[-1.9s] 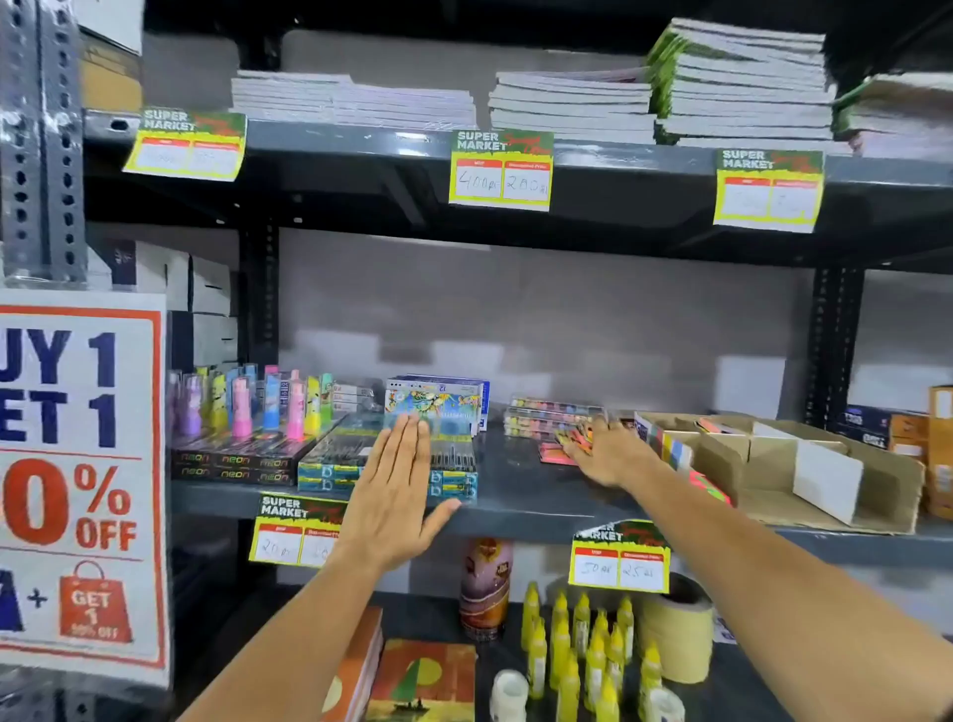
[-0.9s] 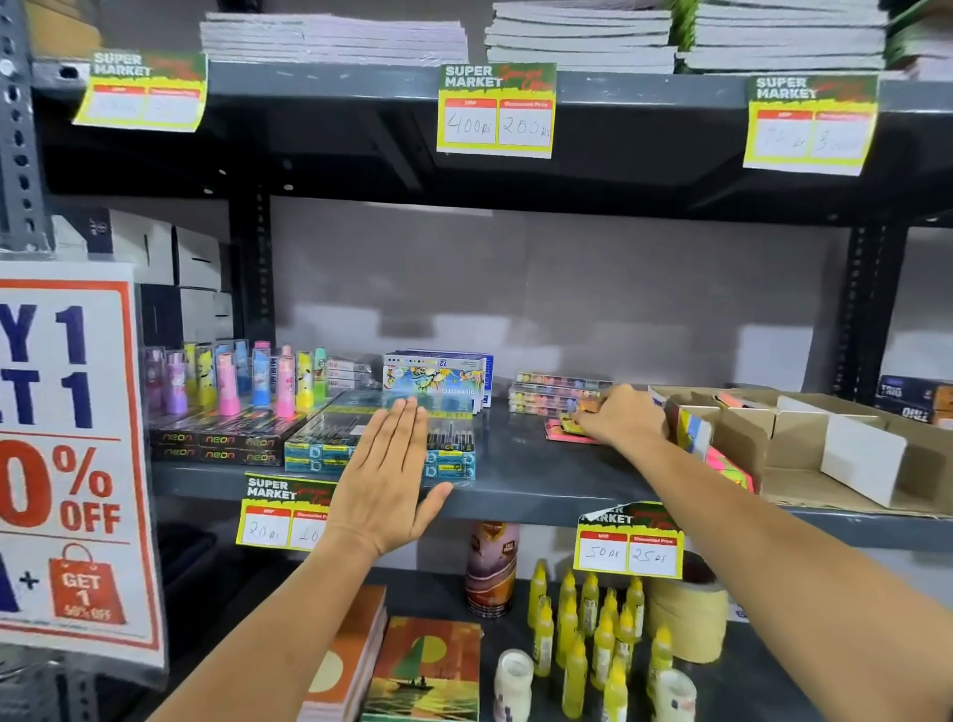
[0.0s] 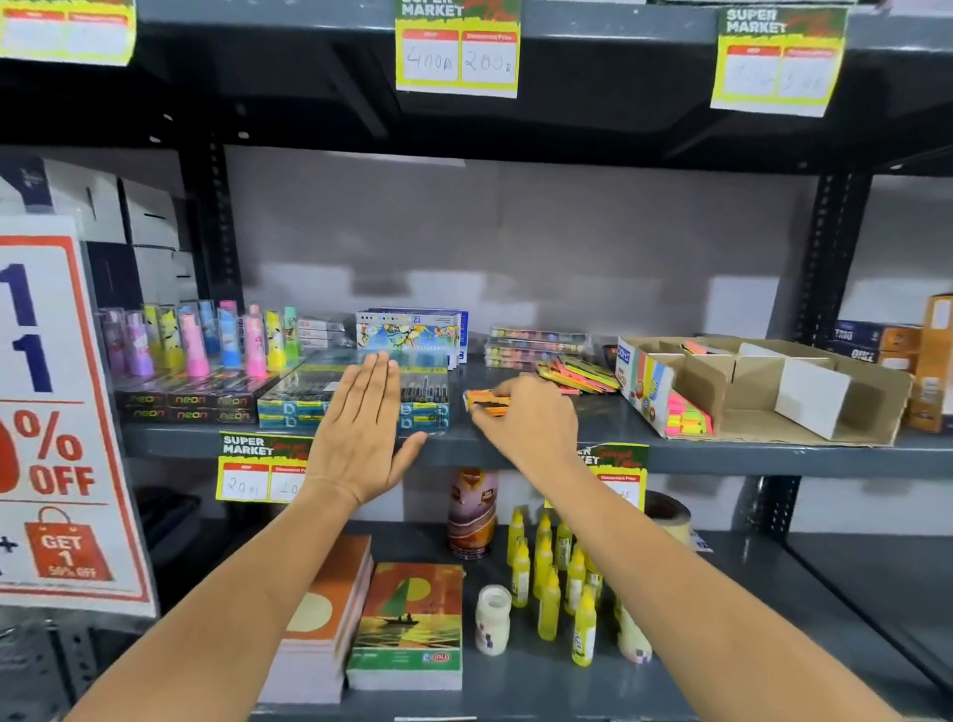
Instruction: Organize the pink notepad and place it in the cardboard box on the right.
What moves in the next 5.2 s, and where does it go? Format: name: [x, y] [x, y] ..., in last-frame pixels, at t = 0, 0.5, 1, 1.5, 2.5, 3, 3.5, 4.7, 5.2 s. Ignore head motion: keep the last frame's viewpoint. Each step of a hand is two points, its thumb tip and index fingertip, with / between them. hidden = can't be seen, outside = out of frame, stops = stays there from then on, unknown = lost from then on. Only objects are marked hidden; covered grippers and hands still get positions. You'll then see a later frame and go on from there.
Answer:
pink notepad stack: [561, 378] [561, 378] [561, 378] [561, 378] [561, 378] [561, 378] [530, 384] hidden hidden
yellow notepad stack: [587, 377] [587, 377] [556, 367] [552, 370] [550, 413] stops
right hand: [476, 398]/[493, 390] [459, 408]/[494, 400] [543, 362]/[580, 358] [541, 363]/[574, 371] [543, 409]/[566, 407] [481, 416]/[490, 408] [529, 356]/[555, 351] [461, 345]/[495, 354] [453, 381]/[482, 368]

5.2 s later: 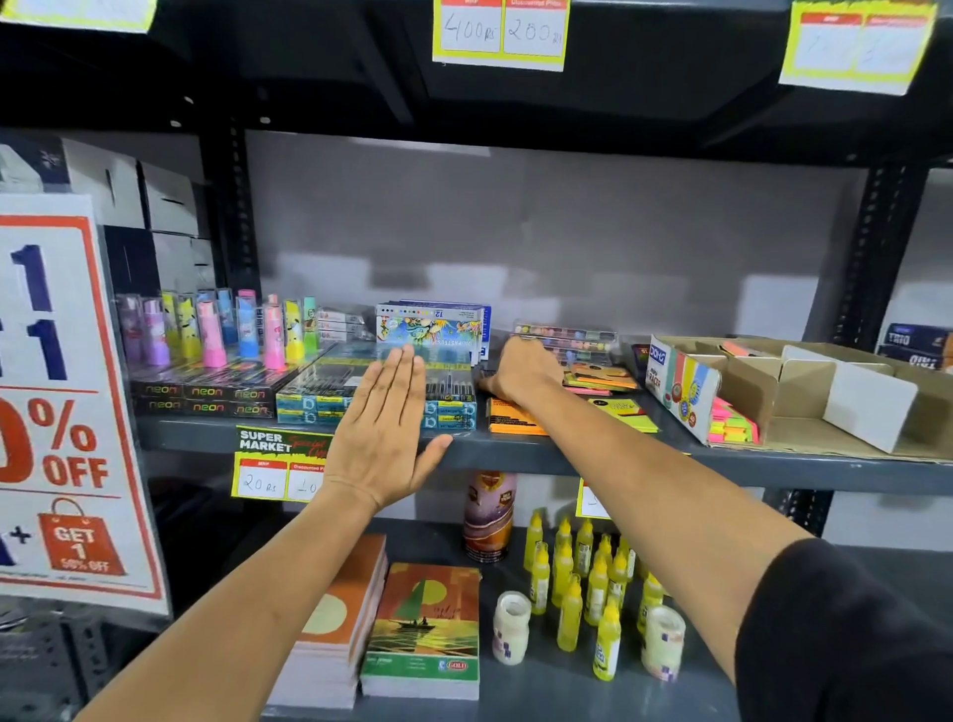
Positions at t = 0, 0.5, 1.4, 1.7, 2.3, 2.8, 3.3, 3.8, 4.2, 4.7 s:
yellow notepad stack: [622, 414] [622, 414] [622, 414] [622, 414] [622, 414] [622, 414] [622, 414] [622, 414] [622, 414] [604, 399]
right hand: [476, 377]/[507, 365] [531, 353]/[558, 358] [559, 354]/[598, 363] [532, 322]/[571, 342] [488, 396]/[528, 405] [483, 396]/[528, 413] [550, 339]/[590, 341] [547, 380]/[586, 375] [556, 362]/[582, 367] [577, 384]/[599, 379]

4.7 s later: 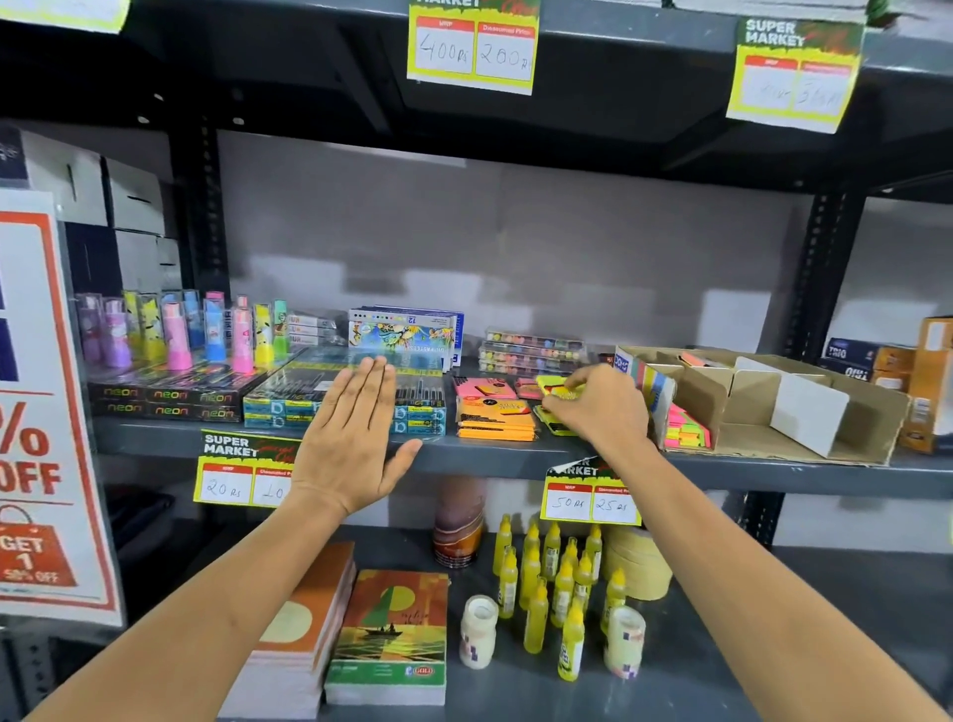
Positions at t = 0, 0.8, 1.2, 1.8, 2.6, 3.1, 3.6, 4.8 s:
pink notepad stack: [485, 390] [485, 390] [485, 390] [485, 390] [476, 393] [470, 394] [459, 380] [624, 319]
right hand: [544, 391]/[566, 386] [531, 369]/[567, 369] [524, 390]/[551, 383] [516, 385]/[562, 377] [447, 372]/[483, 360] [453, 382]/[481, 369] [447, 384]/[480, 361] [617, 333]/[633, 326]

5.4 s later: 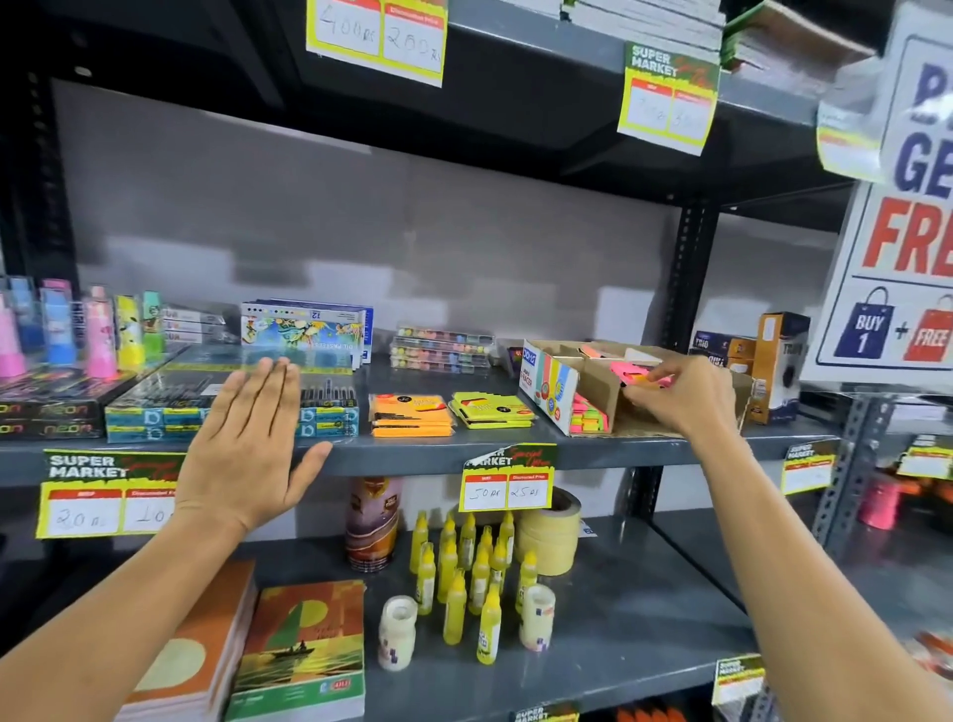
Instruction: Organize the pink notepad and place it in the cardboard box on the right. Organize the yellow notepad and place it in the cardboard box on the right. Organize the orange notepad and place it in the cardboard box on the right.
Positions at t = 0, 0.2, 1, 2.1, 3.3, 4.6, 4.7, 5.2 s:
pink notepad stack: [637, 374] [636, 397] [642, 409] [675, 437] stops
yellow notepad stack: [493, 409] [493, 409] [493, 409] [478, 408] [605, 308] [655, 407] stops
right hand: [623, 383]/[645, 379] [618, 408]/[635, 404] [622, 409]/[636, 403] [455, 408]/[487, 403] [582, 333]/[601, 314] [625, 439]/[643, 411] [619, 445]/[638, 415] [483, 443]/[505, 423]

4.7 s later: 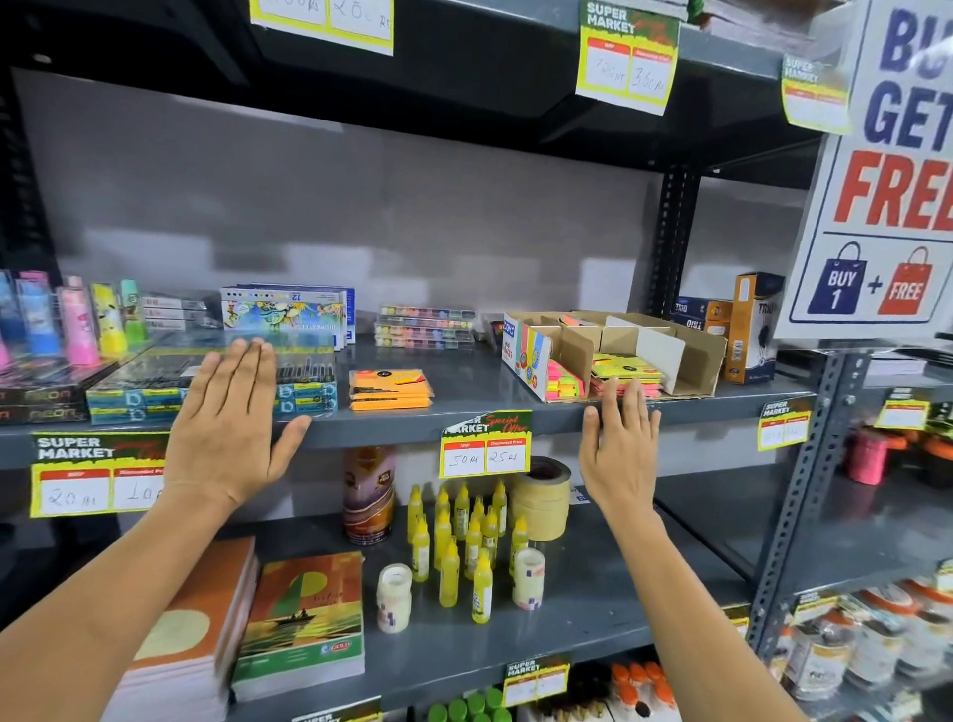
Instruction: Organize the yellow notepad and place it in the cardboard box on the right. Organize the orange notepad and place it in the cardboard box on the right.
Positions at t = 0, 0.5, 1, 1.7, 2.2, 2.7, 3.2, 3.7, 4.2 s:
orange notepad stack: [390, 389] [390, 389] [368, 385] [376, 384] [444, 325] [602, 304] [620, 358] stops
right hand: [593, 408]/[613, 379] [456, 410]/[480, 391] [345, 402]/[395, 376] [358, 395]/[387, 379] [428, 352]/[446, 333] [578, 315]/[598, 309] [600, 358]/[619, 349] [598, 372]/[638, 337] [585, 404]/[627, 366]

